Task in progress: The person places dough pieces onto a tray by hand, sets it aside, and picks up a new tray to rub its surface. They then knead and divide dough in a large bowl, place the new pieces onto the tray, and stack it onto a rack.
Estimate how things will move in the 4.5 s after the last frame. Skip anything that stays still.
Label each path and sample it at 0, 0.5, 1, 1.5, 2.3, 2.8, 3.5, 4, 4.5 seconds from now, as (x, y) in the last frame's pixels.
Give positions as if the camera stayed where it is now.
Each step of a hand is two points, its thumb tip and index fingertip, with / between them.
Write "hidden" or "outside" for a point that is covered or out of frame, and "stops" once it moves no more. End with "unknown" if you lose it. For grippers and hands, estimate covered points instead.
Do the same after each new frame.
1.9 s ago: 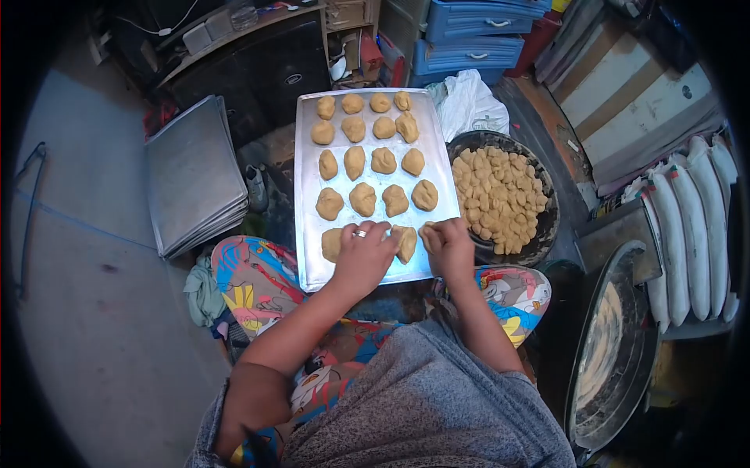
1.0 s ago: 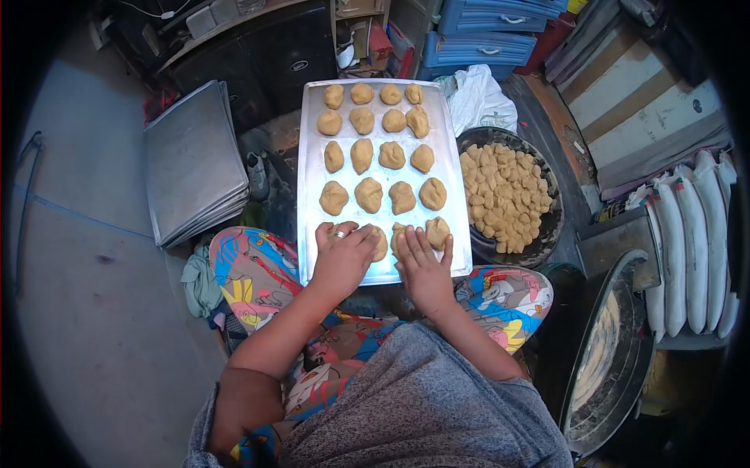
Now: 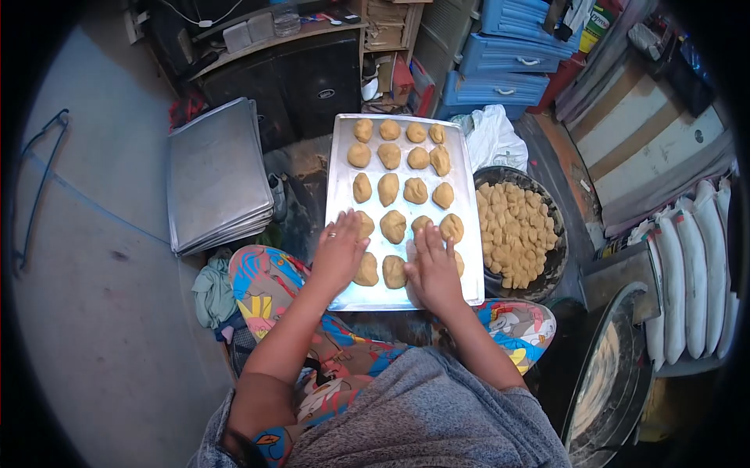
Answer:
left hand: (361, 239)/(354, 212) (369, 205)/(367, 180) (324, 220)/(325, 213) (337, 222)/(336, 218) (336, 214)/(335, 212) (336, 214)/(337, 211) (331, 206)/(322, 185) (336, 205)/(330, 185) (343, 206)/(330, 187)
right hand: (408, 264)/(419, 233) (372, 210)/(380, 180) (325, 188)/(333, 162) (332, 188)/(337, 170) unknown

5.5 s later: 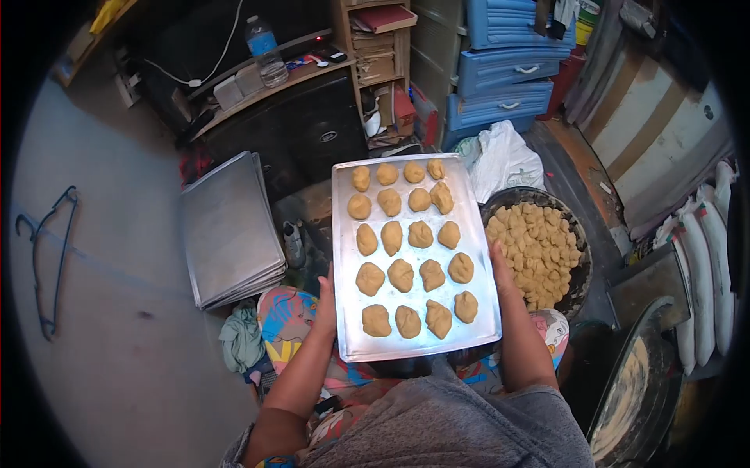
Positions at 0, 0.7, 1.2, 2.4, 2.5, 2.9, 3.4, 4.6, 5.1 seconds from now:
empty metal baking tray: (230, 228) (230, 228) (230, 228) (224, 230) (223, 230) (211, 239) (289, 278) (413, 255) (411, 255)
left hand: (319, 275)/(345, 258) (340, 272)/(329, 256) (365, 220)/(343, 199) (287, 259)/(264, 242) (278, 257)/(260, 246) (250, 300)/(234, 279) (238, 303)/(211, 286) (343, 272)/(338, 257) (188, 264)/(155, 208)
right hand: (498, 239)/(475, 233) (484, 238)/(495, 223) (466, 197)/(470, 177) (455, 235)/(475, 199) (448, 241)/(469, 204) (292, 294)/(292, 267) (334, 306)/(323, 285) (487, 267)/(496, 251) (668, 233)/(712, 181)

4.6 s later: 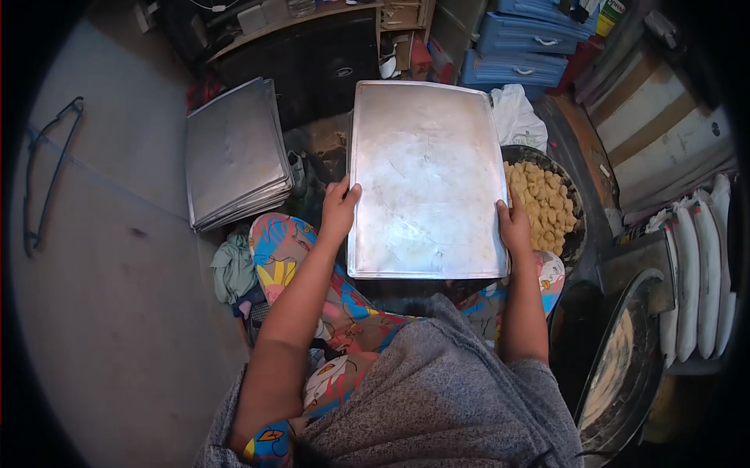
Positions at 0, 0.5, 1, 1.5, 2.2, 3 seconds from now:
left hand: (358, 188)/(353, 174) (252, 83)/(220, 39) (407, 147)/(391, 123) (405, 50)/(392, 35) (418, 138)/(402, 115) (461, 248)/(460, 219)
right hand: (499, 201)/(507, 189) (675, 132)/(702, 111) (430, 138)/(448, 117) (498, 66)/(536, 35) (446, 129)/(472, 108) (400, 116)/(422, 92)

